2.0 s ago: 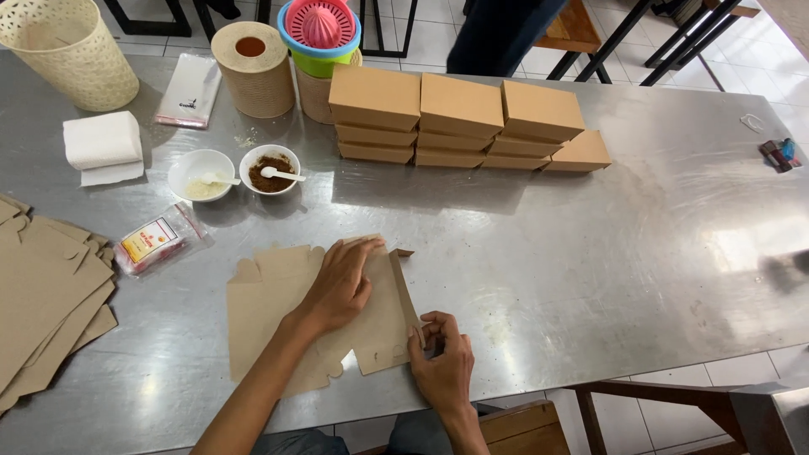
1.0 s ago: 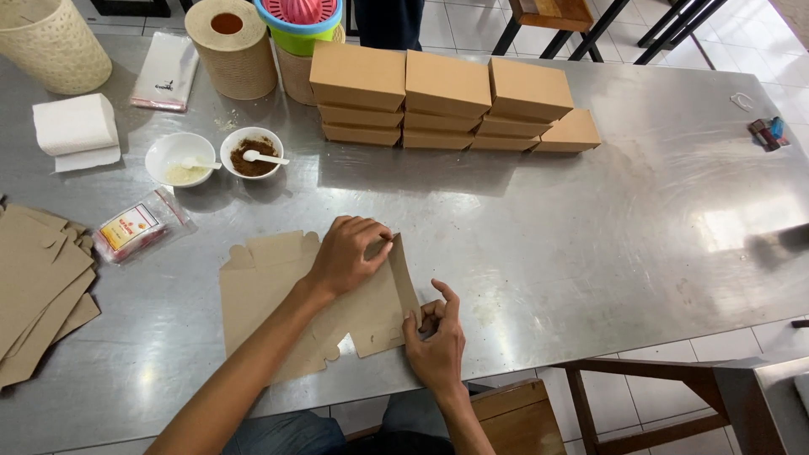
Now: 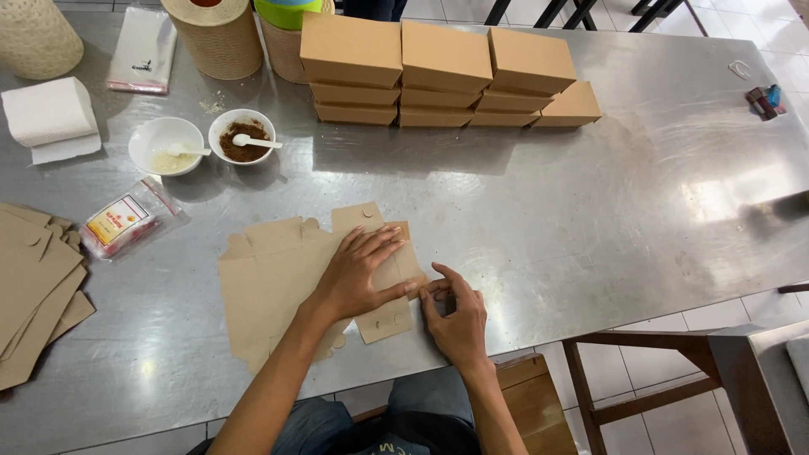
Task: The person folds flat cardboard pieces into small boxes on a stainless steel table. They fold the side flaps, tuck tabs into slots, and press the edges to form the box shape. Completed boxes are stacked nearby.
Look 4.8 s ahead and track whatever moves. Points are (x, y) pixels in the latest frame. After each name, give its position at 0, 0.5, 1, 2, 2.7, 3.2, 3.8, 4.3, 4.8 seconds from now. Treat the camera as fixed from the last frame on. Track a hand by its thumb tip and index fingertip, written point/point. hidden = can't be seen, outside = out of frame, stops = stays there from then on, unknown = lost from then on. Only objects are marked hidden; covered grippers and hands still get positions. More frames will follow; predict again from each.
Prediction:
flat brown cardboard box blank: (321, 282) (320, 280) (321, 281) (308, 276) (291, 288) stops
left hand: (417, 289)/(403, 246) (407, 284)/(403, 243) (409, 285)/(403, 241) (405, 308)/(404, 265) (397, 364)/(387, 313) stops
right hand: (424, 294)/(432, 264) (428, 285)/(431, 260) (415, 289)/(427, 260) (402, 324)/(403, 311) (398, 297)/(405, 290) (392, 293)/(404, 284) (380, 287)/(398, 284) (394, 299)/(394, 287) (382, 285)/(400, 284)

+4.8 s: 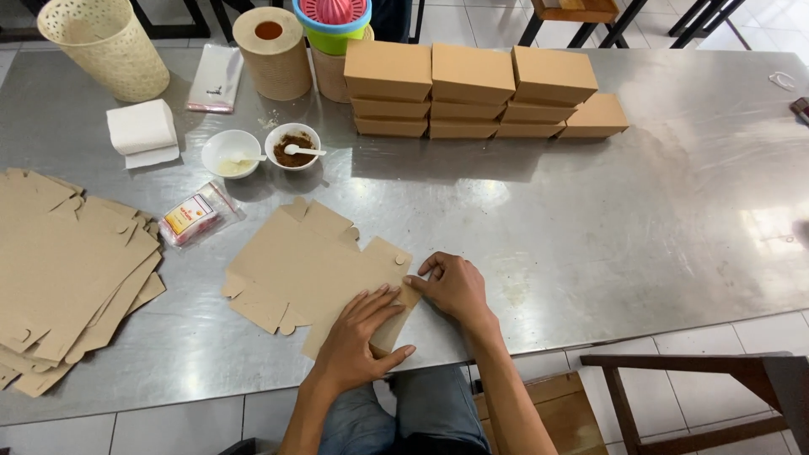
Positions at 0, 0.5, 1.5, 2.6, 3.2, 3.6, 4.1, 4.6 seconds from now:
left hand: (413, 350)/(407, 306) (413, 346)/(404, 303) (364, 359)/(358, 358) (365, 348)/(363, 344) (405, 366)/(409, 361) (406, 371)/(409, 358) (387, 377)/(393, 368) (382, 322)/(371, 282)
right hand: (407, 280)/(424, 279) (413, 289)/(420, 279) (409, 263)/(407, 253) (394, 231)/(391, 234) (444, 269)/(435, 260) (407, 267)/(420, 250) (411, 276)/(409, 263) (390, 313)/(389, 300)

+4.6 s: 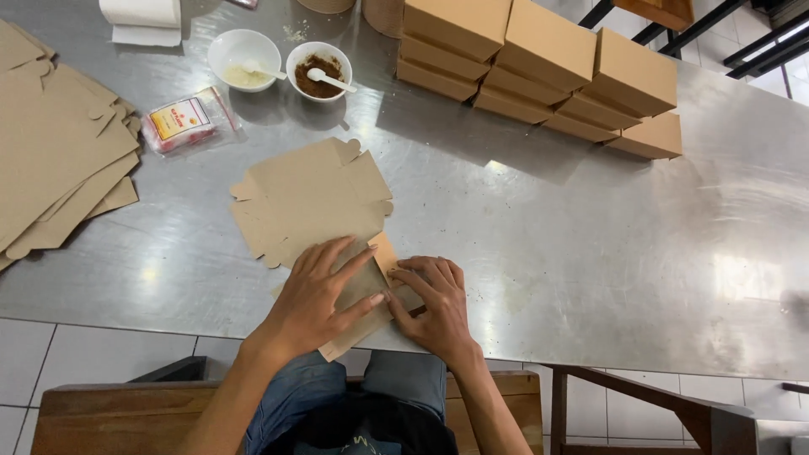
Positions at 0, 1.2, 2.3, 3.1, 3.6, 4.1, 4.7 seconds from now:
left hand: (377, 302)/(374, 254) (383, 282)/(377, 250) stops
right hand: (387, 293)/(388, 278) (386, 240)/(398, 228) (408, 280)/(416, 258) (395, 263)/(406, 246) (386, 239)/(401, 228) (404, 271)/(414, 255) (408, 281)/(419, 264)

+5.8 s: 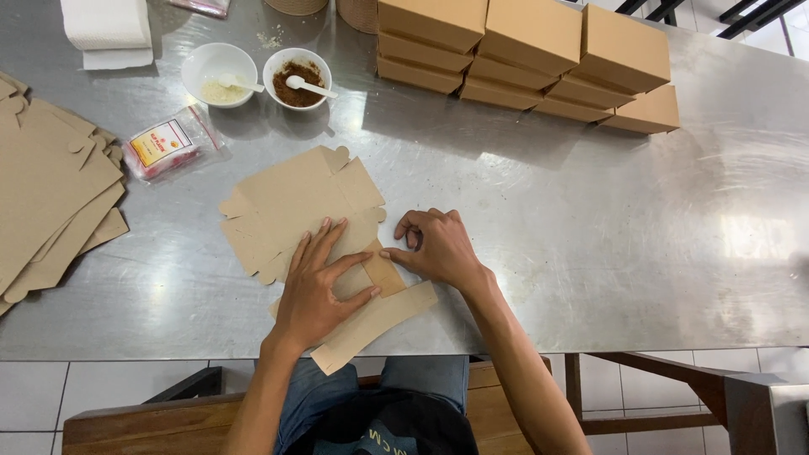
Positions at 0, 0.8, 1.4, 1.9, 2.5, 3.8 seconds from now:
left hand: (381, 289)/(372, 255) (382, 289)/(373, 255) (380, 288)/(372, 254) (381, 289)/(372, 255) (381, 288)/(372, 254) (310, 289)/(309, 265)
right hand: (387, 255)/(399, 241) (404, 276)/(413, 259) (382, 248)/(393, 233) (384, 255)/(396, 240) (405, 281)/(414, 261) (400, 274)/(407, 262)

